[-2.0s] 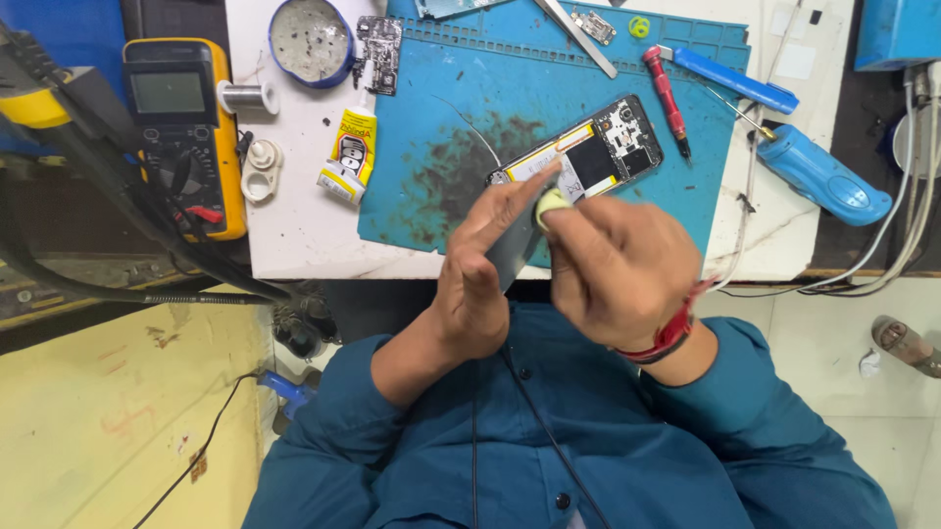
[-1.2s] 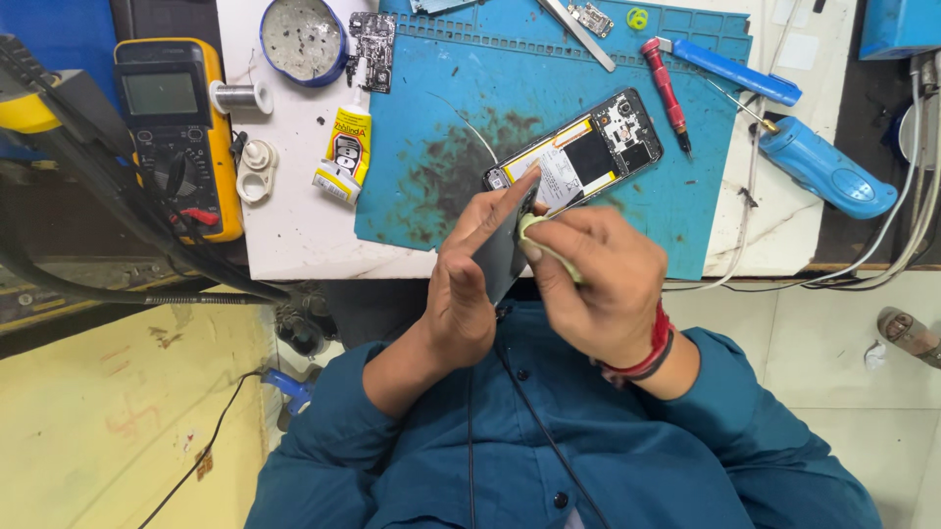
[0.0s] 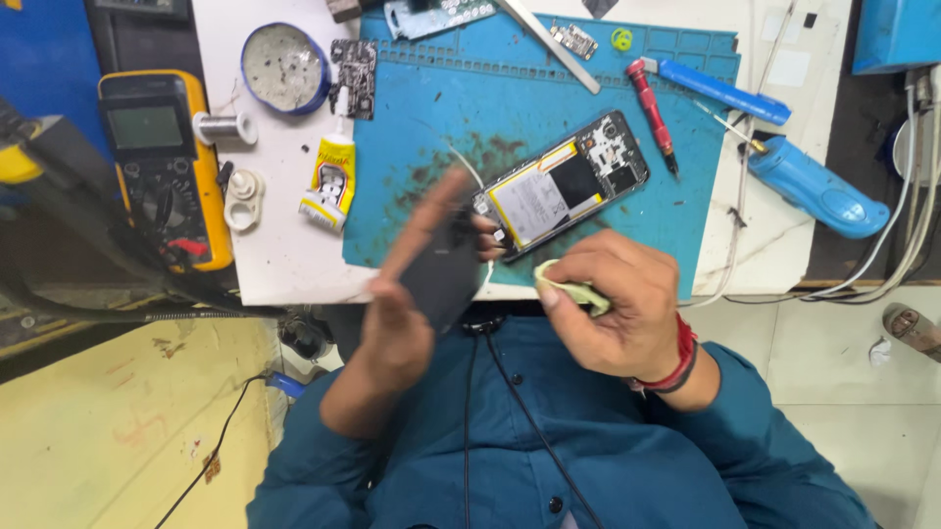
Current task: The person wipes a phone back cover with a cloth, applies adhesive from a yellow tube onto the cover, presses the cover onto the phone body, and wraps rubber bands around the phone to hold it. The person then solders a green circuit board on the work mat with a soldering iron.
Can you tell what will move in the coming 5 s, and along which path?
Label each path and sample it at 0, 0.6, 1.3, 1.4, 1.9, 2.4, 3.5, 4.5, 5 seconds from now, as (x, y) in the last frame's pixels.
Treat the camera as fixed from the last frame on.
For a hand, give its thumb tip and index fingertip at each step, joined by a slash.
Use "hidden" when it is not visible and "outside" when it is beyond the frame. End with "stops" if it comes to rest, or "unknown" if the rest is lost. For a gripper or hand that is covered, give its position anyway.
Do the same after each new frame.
dark glossy phone back cover: (444, 267) (477, 222) (595, 190) (596, 189) (589, 189) (590, 184) (585, 178) (569, 178) (551, 184)
light green cleaning cloth: (570, 289) (843, 49) stops
left hand: (377, 290)/(458, 180) (535, 292)/(438, 125) (613, 234)/(590, 97) (617, 236)/(589, 98) (620, 232)/(583, 103) (615, 231)/(586, 105) (617, 220)/(570, 111) (581, 225)/(539, 126) (531, 248)/(459, 159)
right hand: (560, 283)/(563, 270) (862, 155)/(891, 119) (614, 222)/(643, 185) (610, 223)/(642, 186) (593, 227)/(623, 182) (593, 226)/(624, 180) (583, 233)/(617, 170) (608, 188)/(611, 125) (611, 184)/(616, 132)

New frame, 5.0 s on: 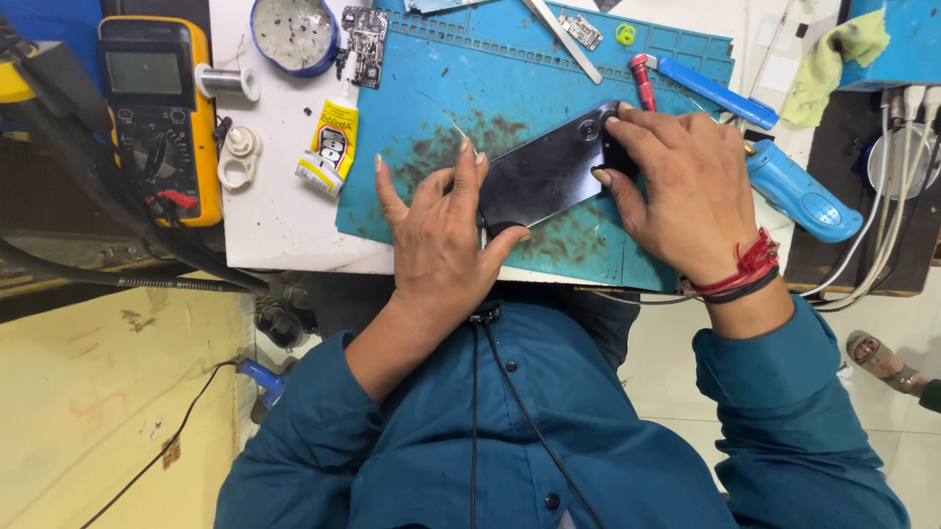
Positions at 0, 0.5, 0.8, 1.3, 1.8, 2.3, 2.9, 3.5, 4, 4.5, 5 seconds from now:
dark glossy phone back cover: (547, 173) (544, 172) (549, 174) (549, 173) (571, 163) (548, 176) (563, 159) (565, 159) (538, 90) hidden hidden
opened phone body: hidden hidden hidden hidden hidden hidden hidden hidden (544, 107) (533, 218) (529, 222)
replacement phone screen with printed film: hidden hidden hidden hidden hidden hidden hidden hidden (552, 113) (542, 181) (537, 186)
left hand: (522, 237)/(460, 140) (514, 239)/(481, 187) (507, 249)/(501, 219) (508, 242)/(501, 208) (504, 225)/(494, 135) (490, 217)/(507, 152) (515, 206)/(525, 150) (511, 213)/(512, 141) (499, 134)/(507, 104) (536, 235)/(524, 123) (524, 240)/(526, 127)
right hand: (604, 179)/(612, 128) (607, 178)/(615, 127) (608, 181)/(614, 128) (592, 181)/(617, 124) (521, 253)/(521, 171) (526, 255)/(570, 136) (692, 219)/(684, 130) (709, 209)/(684, 134) (682, 193)/(675, 133) (602, 183)/(634, 149) (613, 176)/(634, 155)

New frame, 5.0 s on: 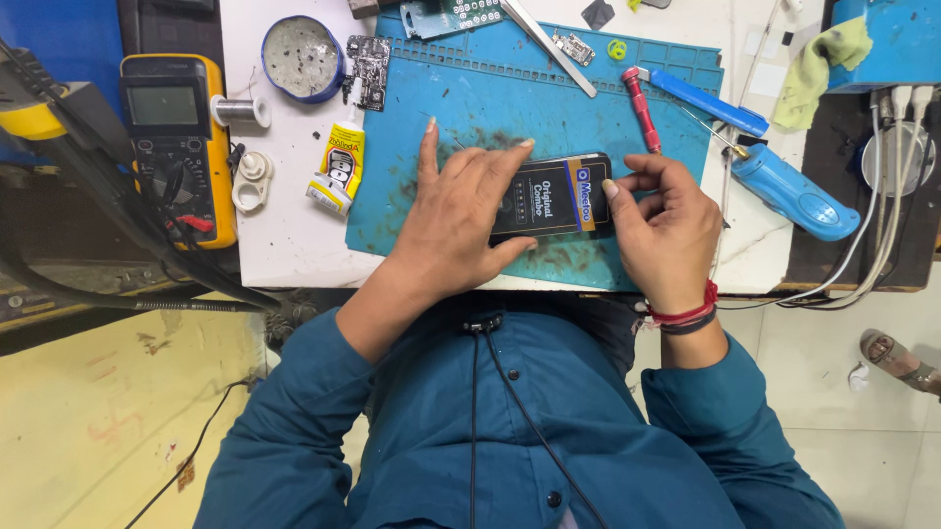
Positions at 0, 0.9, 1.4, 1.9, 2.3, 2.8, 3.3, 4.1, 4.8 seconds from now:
light green cleaning cloth: (815, 69) (815, 69) (836, 48) (825, 45) (803, 91) (531, 278) (521, 280) (529, 310) (521, 334)
opened phone body: (532, 232) (547, 198) stops
replacement phone screen with printed film: (538, 197) (529, 147) (516, 156) stops
left hand: (527, 250)/(525, 141) (550, 185)/(494, 95) (464, 220)/(458, 213) (449, 217)/(434, 205) (475, 251)/(460, 227) (499, 278)/(506, 260) (500, 284)/(500, 267) (481, 278)/(452, 252) (530, 333)/(533, 317)
right hand: (612, 185)/(631, 163) (651, 200)/(673, 189) (774, 114)/(802, 77) (813, 101)/(816, 87) (808, 139)/(814, 134) (558, 285)/(559, 269) (552, 291)/(561, 263) (580, 304)/(593, 285) (545, 312)/(541, 299)

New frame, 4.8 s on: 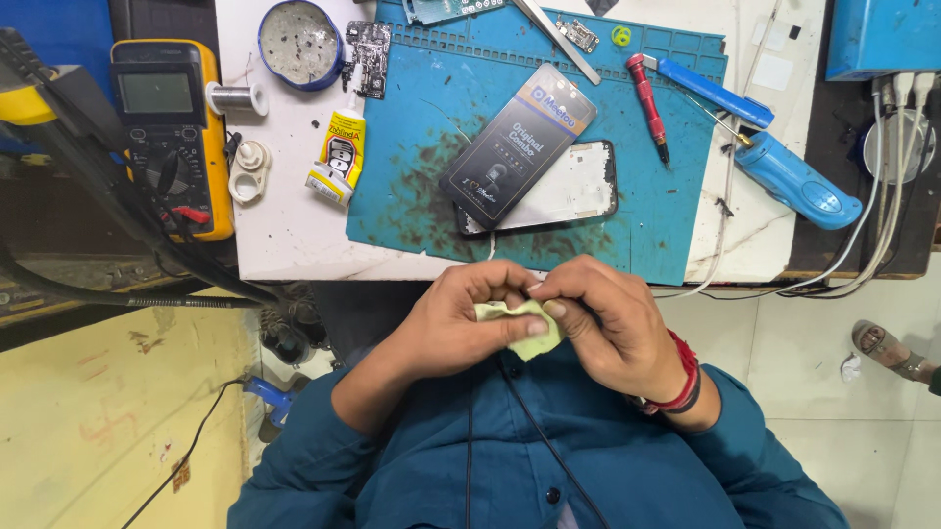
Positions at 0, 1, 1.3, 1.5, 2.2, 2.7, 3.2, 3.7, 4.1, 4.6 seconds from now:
light green cleaning cloth: (526, 325) (476, 249) (481, 239) (485, 239) (498, 243) (542, 277) (527, 308) (533, 269) (534, 272) (636, 255)
metal tweezers: (554, 32) (728, 64) (796, 76) (833, 83) (638, 251) (623, 303) (602, 343) (599, 319) (579, 327) (695, 301)
left hand: (534, 324)/(537, 309) (461, 242)/(467, 221) (455, 232)/(471, 206) (459, 233)/(474, 208) (473, 243)/(483, 218) (541, 316)/(534, 285) (520, 286)/(529, 282) (522, 252)/(539, 247) (528, 248)/(551, 241) (593, 301)/(605, 279)

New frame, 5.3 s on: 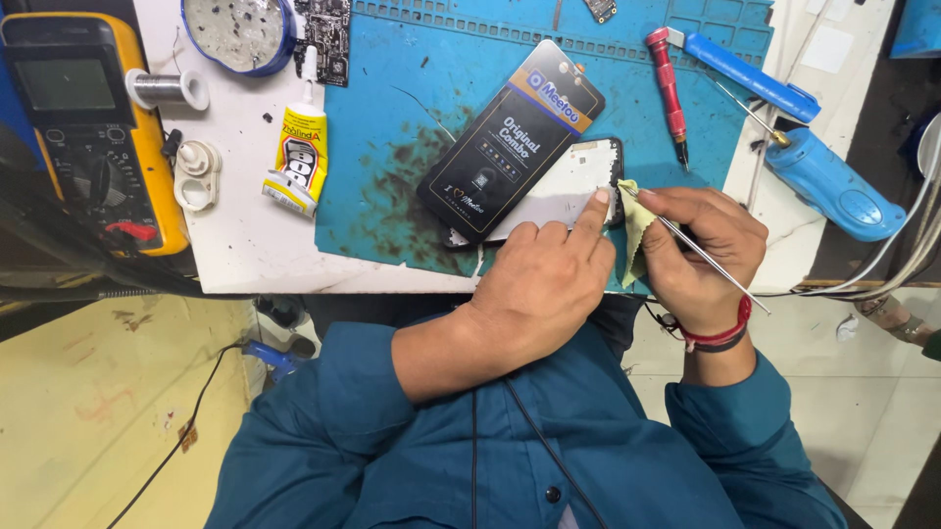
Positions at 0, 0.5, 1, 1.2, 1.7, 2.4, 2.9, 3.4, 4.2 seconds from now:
light green cleaning cloth: (635, 228) (633, 226) (643, 226) (635, 228) (630, 228) (630, 226) (631, 230) (666, 206) (884, 43)
metal tweezers: (698, 251) (700, 251) (707, 253) (698, 252) (693, 253) (691, 253) (701, 261) (736, 251) (882, 111)
left hand: (582, 271)/(580, 254) (583, 273)/(579, 260) (611, 284)/(603, 280) (597, 279)/(602, 262) (577, 278)/(570, 271) (596, 307)/(603, 298) (594, 312)/(604, 298) (581, 318)/(607, 293) (316, 170)/(246, 129)
right hand: (644, 213)/(648, 198) (644, 214)/(648, 195) (654, 212)/(664, 199) (649, 212)/(657, 201) (644, 215)/(650, 200) (647, 215)/(651, 202) (651, 220)/(658, 209) (694, 192)/(709, 189) (755, 209)/(835, 195)

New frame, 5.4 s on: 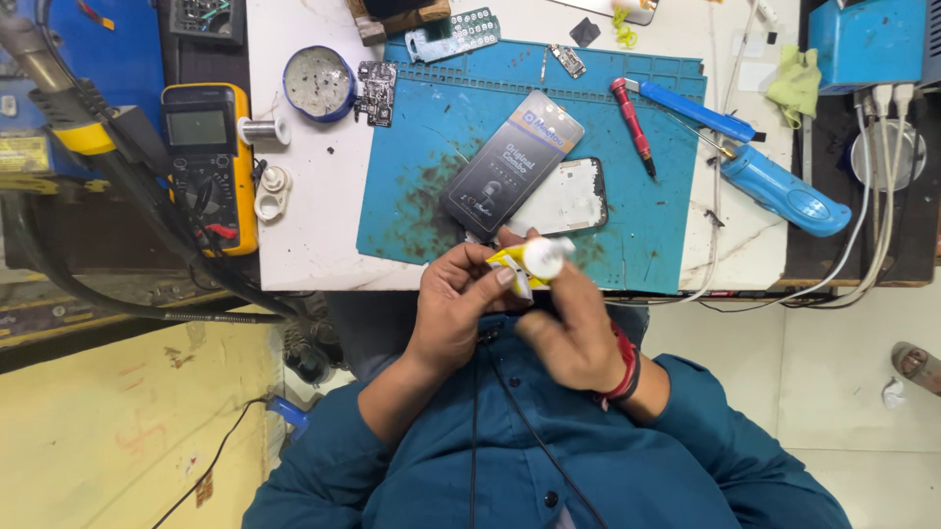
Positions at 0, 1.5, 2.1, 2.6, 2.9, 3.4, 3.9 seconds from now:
yellow adhesive tube: (525, 266) (664, 206) (645, 214) (654, 237) (660, 244) (756, 192) (736, 195)
small white tube cap: (563, 247) hidden hidden hidden hidden hidden (419, 137)
left hand: (502, 276)/(507, 268) (563, 287)/(547, 284) (568, 288)/(550, 286) (568, 290)/(550, 287) (569, 290)/(552, 287) (443, 140)/(426, 127) (545, 201)/(500, 125)
right hand: (518, 309)/(523, 245) (661, 204)/(672, 194) (660, 226)/(646, 201) (658, 243)/(657, 226) (662, 244)/(665, 235) (774, 188)/(754, 177) (756, 190)/(731, 177)

